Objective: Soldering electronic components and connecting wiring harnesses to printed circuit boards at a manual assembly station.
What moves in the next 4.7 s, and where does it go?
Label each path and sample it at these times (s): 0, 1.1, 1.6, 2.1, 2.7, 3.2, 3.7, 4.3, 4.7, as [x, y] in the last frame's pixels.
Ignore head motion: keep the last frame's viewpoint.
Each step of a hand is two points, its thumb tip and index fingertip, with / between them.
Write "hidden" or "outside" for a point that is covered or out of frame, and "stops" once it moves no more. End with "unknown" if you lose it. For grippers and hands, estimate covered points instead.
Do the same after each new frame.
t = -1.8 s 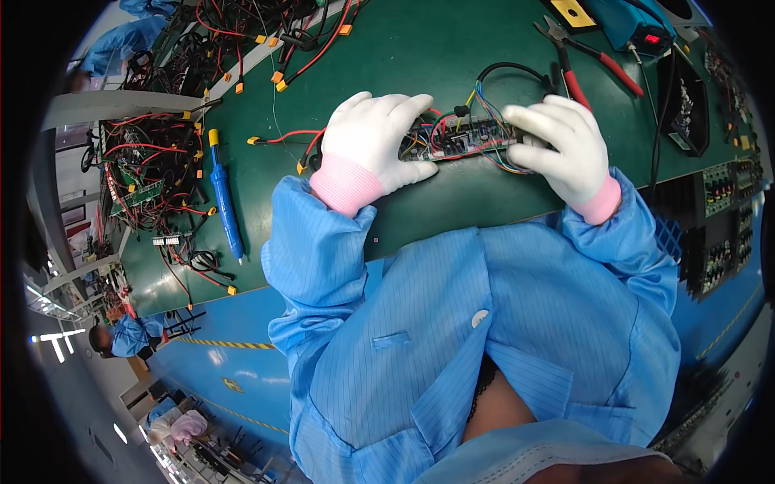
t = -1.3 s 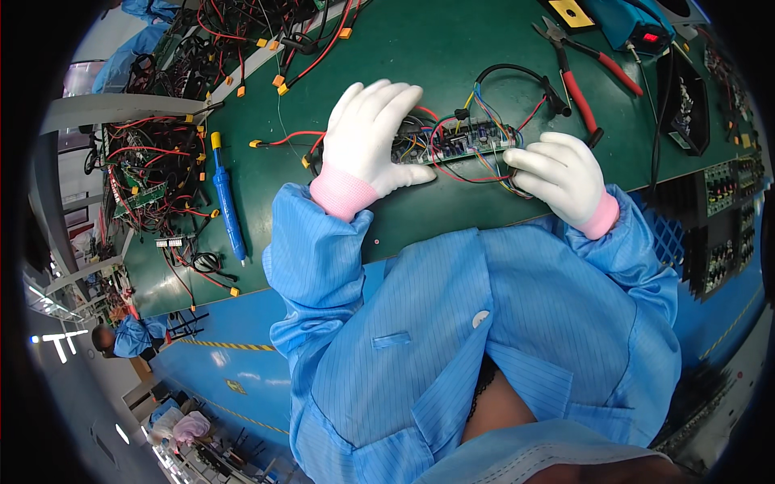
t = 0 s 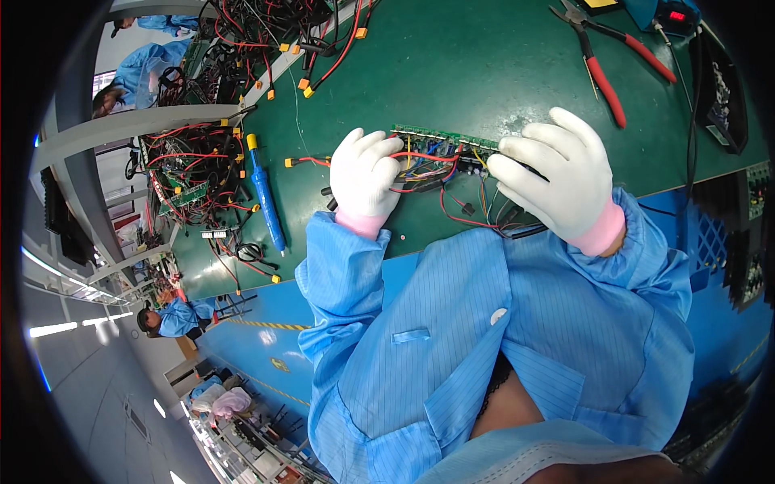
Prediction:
green circuit board with wire harness: [451, 151] [451, 153] [448, 154] [452, 135] [194, 214] [212, 223] [212, 231] stops
left hand: [408, 163]/[401, 164] [407, 172]/[402, 170] [404, 167]/[404, 160] [383, 118]/[394, 106] [217, 258]/[221, 252] [229, 214]/[243, 216] [236, 137]/[229, 134] outside [223, 23]/[217, 25]

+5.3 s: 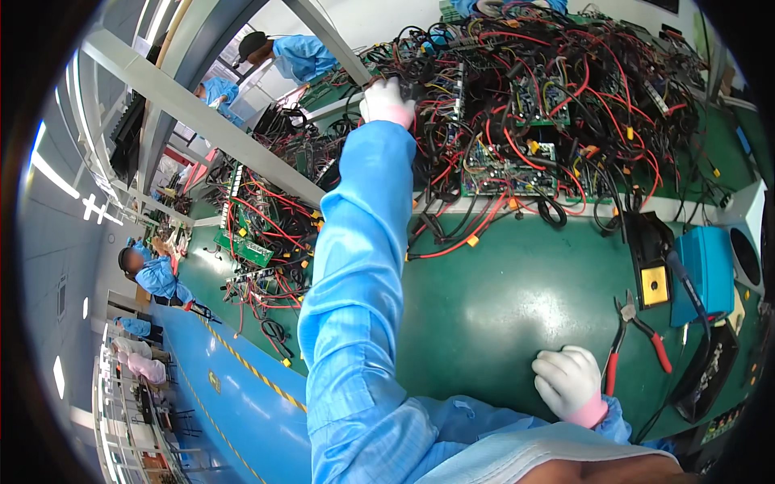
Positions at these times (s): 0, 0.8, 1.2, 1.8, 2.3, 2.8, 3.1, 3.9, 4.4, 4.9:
green circuit board with wire harness: hidden [279, 37] [471, 273] [480, 288] [499, 286] [503, 274] [403, 286] [339, 298] [359, 285] [342, 295]
green circuit board with wire harness: hidden [309, 42] [476, 316] [512, 266] [541, 287] [553, 282] [599, 281] [621, 304] [555, 321] [594, 292]
left hand: [413, 99]/[398, 88] [276, 63]/[276, 65] [408, 272]/[411, 249] [397, 318]/[332, 258] [484, 328]/[476, 288] [500, 327]/[483, 297] [418, 310]/[411, 278] [347, 308]/[345, 284] [373, 301]/[366, 277] [344, 301]/[348, 284]
right hand: [543, 378]/[539, 365] [543, 379]/[540, 368] [562, 389]/[569, 370] [509, 308]/[517, 283] [515, 314]/[522, 285] [524, 301]/[542, 281] [586, 291]/[578, 269] [638, 319]/[612, 292] [588, 314]/[548, 310] [616, 286]/[581, 268]

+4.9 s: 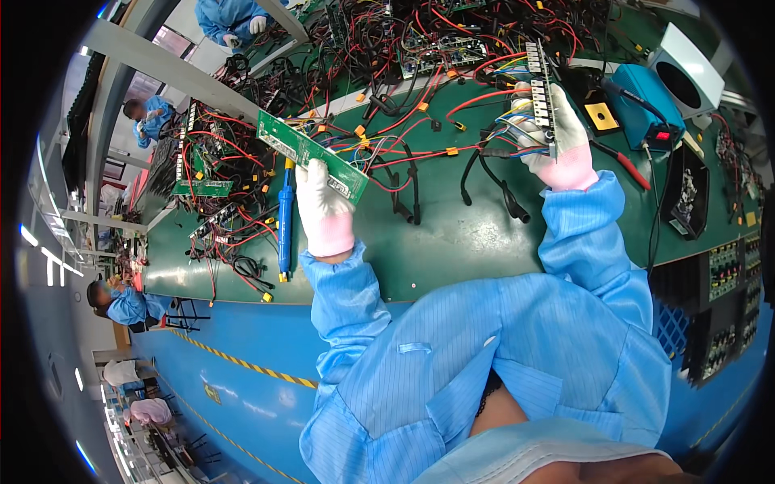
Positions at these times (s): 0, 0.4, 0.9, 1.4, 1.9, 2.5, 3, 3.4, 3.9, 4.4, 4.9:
green circuit board with wire harness: [312, 157] [334, 155] stops
green circuit board with wire harness: [542, 99] [526, 104] [497, 119] [489, 123] [488, 125] [513, 151] [528, 169] [535, 168] [528, 152] [521, 148] [517, 152]
left hand: [315, 166]/[316, 152] [331, 162]/[334, 150] [402, 161]/[385, 148] [428, 175]/[430, 165] [426, 183]/[418, 164] [424, 184]/[413, 158] [374, 174]/[379, 153] [390, 159]/[384, 131] [415, 148]/[418, 136] [419, 155]/[419, 141] [421, 138]/[421, 132]
right hand: [559, 90]/[523, 81] [545, 96]/[504, 94] [510, 112]/[472, 115] [507, 117]/[466, 120] [503, 129]/[461, 119] [502, 179]/[478, 143] [497, 178]/[487, 159] [487, 178]/[492, 153] [513, 177]/[492, 139] [508, 173]/[482, 138] [506, 174]/[478, 145]

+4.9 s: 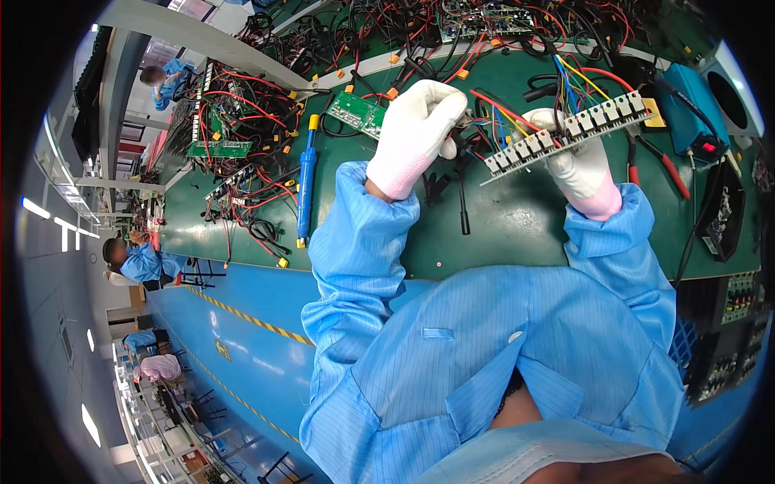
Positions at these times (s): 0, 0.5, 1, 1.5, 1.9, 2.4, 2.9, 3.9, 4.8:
green circuit board with wire harness: [564, 136] [560, 137] [554, 132] [553, 116] [542, 111] [526, 185] stops
left hand: [460, 108]/[460, 101] [444, 116]/[451, 106] [458, 147]/[463, 118] [463, 155]/[468, 119] [460, 149]/[464, 126] [475, 158]/[478, 140] [477, 167]/[474, 158] [466, 140]/[473, 119] [489, 181]/[486, 166]
right hand: [552, 159]/[522, 121] [539, 154]/[517, 122] [537, 156]/[518, 119] [551, 132]/[521, 110] [539, 125]/[520, 126] [514, 150]/[505, 117] [498, 158]/[488, 133] [500, 139]/[494, 139] [502, 141]/[493, 133]

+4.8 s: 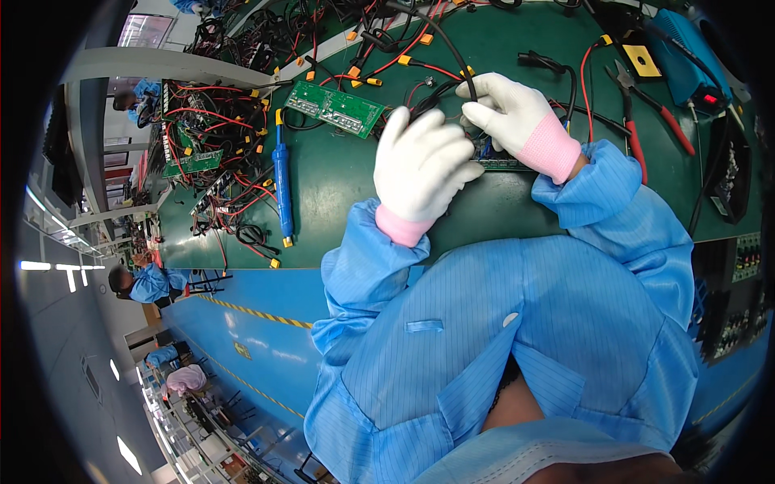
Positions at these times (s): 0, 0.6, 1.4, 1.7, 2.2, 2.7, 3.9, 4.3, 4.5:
green circuit board with wire harness: [333, 109] [333, 109] [333, 109] [333, 109] [331, 116] [312, 133] [322, 155] [270, 148] [215, 163]
left hand: [468, 156]/[462, 140] [396, 118]/[406, 96] [419, 121]/[428, 96] [397, 139]/[409, 97] [332, 134]/[350, 96] [326, 156]/[328, 111] [341, 174]/[339, 135] [311, 168]/[286, 125] [259, 167]/[223, 130]
right hand: [478, 109]/[468, 100] [483, 101]/[468, 83] [494, 82]/[480, 76] [495, 82]/[486, 75] [486, 98]/[478, 85] [432, 108]/[423, 85] [392, 140]/[392, 135] [529, 1]/outside outside

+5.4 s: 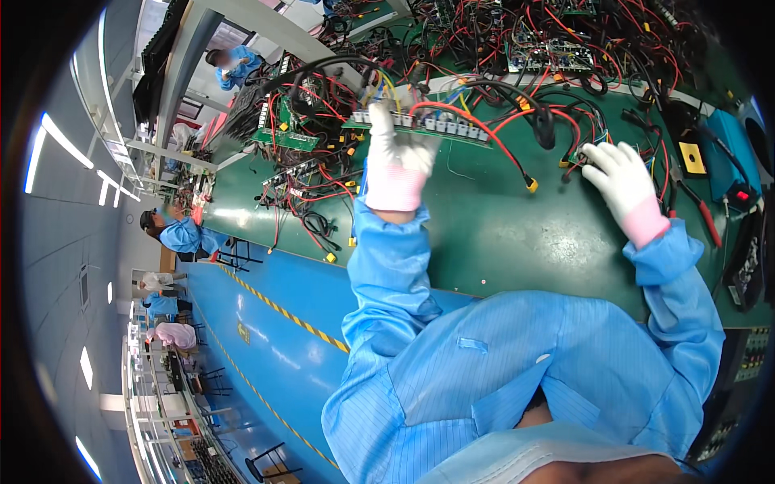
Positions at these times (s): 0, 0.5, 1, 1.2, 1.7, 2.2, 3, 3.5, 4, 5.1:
green circuit board with wire harness: [418, 128] [513, 157] [548, 171] [541, 171] [545, 179] [555, 183] [544, 185] [547, 184] [542, 176] [563, 178]
left hand: [372, 110]/[386, 96] [468, 144]/[483, 132] [475, 158]/[521, 158] [464, 158]/[524, 161] [469, 163]/[525, 172] [473, 164]/[523, 164] [466, 163]/[521, 164] [461, 164]/[514, 165] [447, 163]/[499, 156] [523, 189]/[531, 199]
right hand: [600, 183]/[588, 165] [599, 175]/[603, 144] [595, 191]/[600, 176] [600, 192]/[603, 179] [611, 161]/[615, 150] [614, 166]/[617, 156] [614, 168]/[615, 156] [614, 170]/[613, 157] [615, 171]/[615, 155] [613, 177]/[609, 187]

